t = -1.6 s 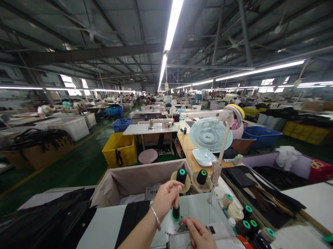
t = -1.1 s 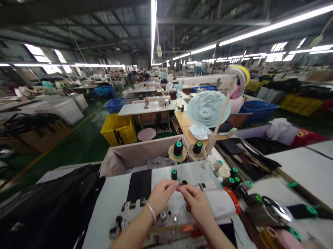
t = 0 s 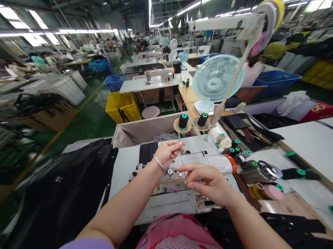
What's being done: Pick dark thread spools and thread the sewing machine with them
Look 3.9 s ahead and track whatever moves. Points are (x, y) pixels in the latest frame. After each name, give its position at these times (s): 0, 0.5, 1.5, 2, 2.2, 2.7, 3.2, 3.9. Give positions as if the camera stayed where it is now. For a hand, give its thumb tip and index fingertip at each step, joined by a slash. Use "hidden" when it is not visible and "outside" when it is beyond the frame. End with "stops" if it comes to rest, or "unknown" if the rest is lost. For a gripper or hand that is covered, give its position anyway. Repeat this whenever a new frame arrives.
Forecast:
black thread strand: (183, 166) (185, 168) (189, 153) (184, 160) (184, 159) (189, 161) (187, 166) (193, 168)
left hand: (184, 143)/(185, 144) (187, 165)/(187, 168) (184, 159)/(181, 160) (184, 162)/(183, 162) (185, 163)/(184, 164) (181, 154)/(181, 157) (185, 154)/(187, 154) (195, 156)/(198, 161)
right hand: (190, 185)/(188, 188) (189, 176)/(186, 178) (202, 158)/(198, 153) (189, 168)/(186, 162) (189, 165)/(187, 164) (209, 161)/(209, 167) (194, 172)/(195, 178) (197, 184)/(201, 191)

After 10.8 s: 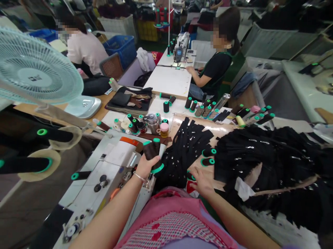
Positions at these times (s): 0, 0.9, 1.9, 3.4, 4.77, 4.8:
dark brown thread spool on green cone: (151, 155) (100, 207) outside outside (65, 239) (74, 234)
dark brown thread spool on green cone: (157, 147) (138, 179) (154, 150) stops
left hand: (159, 157)/(157, 151) (98, 204)/(118, 183) outside/(24, 235) outside (71, 245)/(80, 208) (85, 240)/(89, 207)
right hand: (193, 183)/(191, 171) (116, 190)/(114, 172) (83, 224)/(78, 211) (67, 209)/(69, 220) (82, 228)/(91, 214) (85, 232)/(93, 211)

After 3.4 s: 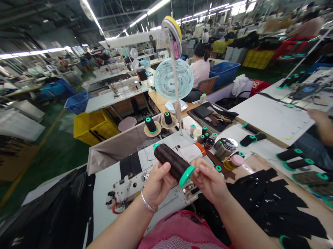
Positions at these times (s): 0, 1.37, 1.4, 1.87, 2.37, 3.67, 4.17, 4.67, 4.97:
dark brown thread spool on green cone: (173, 163) (180, 180) (181, 182) (256, 180) (244, 169) stops
dark brown thread spool on green cone: (218, 169) (218, 169) (218, 169) (218, 169) (218, 169) (199, 164) (192, 160) (188, 161) (186, 163)
left hand: (171, 162)/(177, 158) (196, 187)/(192, 170) (198, 192)/(195, 173) (203, 187)/(203, 178) (202, 180)/(201, 179) (219, 160)/(226, 163) (222, 168)/(217, 161) (214, 166)/(209, 160) (211, 165)/(212, 160)
right hand: (199, 166)/(199, 173) (204, 184)/(200, 180) (204, 188)/(200, 179) (262, 178)/(272, 174) (249, 164)/(252, 162) (250, 176)/(246, 180) (245, 171)/(236, 171) (269, 173)/(264, 182) (227, 163)/(221, 168)

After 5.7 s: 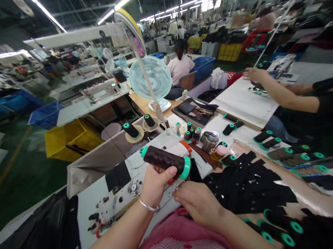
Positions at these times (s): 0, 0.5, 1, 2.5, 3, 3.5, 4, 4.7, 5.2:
dark brown thread spool on green cone: (165, 161) (175, 169) (160, 170) (237, 154) stops
large black thread spool on green cone: (281, 221) (281, 221) (281, 221) (281, 221) (284, 218) (237, 199) (194, 164) (178, 169) (181, 172)
left hand: (177, 168)/(175, 160) (184, 177)/(180, 169) (169, 172)/(177, 165) (194, 180)/(191, 174) (211, 191)/(209, 184) (253, 214)/(247, 188) (196, 169)/(206, 169) (192, 185)/(182, 166) (175, 162)/(188, 173)
right hand: (180, 195)/(175, 196) (206, 163)/(209, 174) (195, 183)/(196, 189) (265, 159)/(266, 154) (293, 219)/(301, 215) (288, 218)/(265, 184) (216, 207)/(214, 209) (197, 192)/(195, 174) (193, 187)/(193, 180)

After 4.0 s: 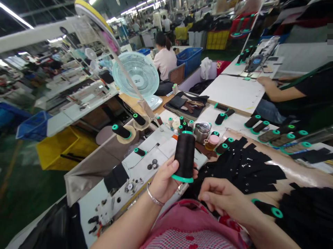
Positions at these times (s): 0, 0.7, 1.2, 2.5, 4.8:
large black thread spool on green cone: (184, 157) (169, 164) (172, 167) (163, 159) (168, 171)
left hand: (179, 162)/(190, 160) (176, 178)/(168, 161) (161, 158)/(175, 167) (149, 156)/(162, 158) (176, 167)/(177, 164)
right hand: (201, 196)/(201, 198) (182, 184)/(181, 166) (177, 180)/(177, 173) (162, 186)/(164, 187) (231, 196)/(233, 186)

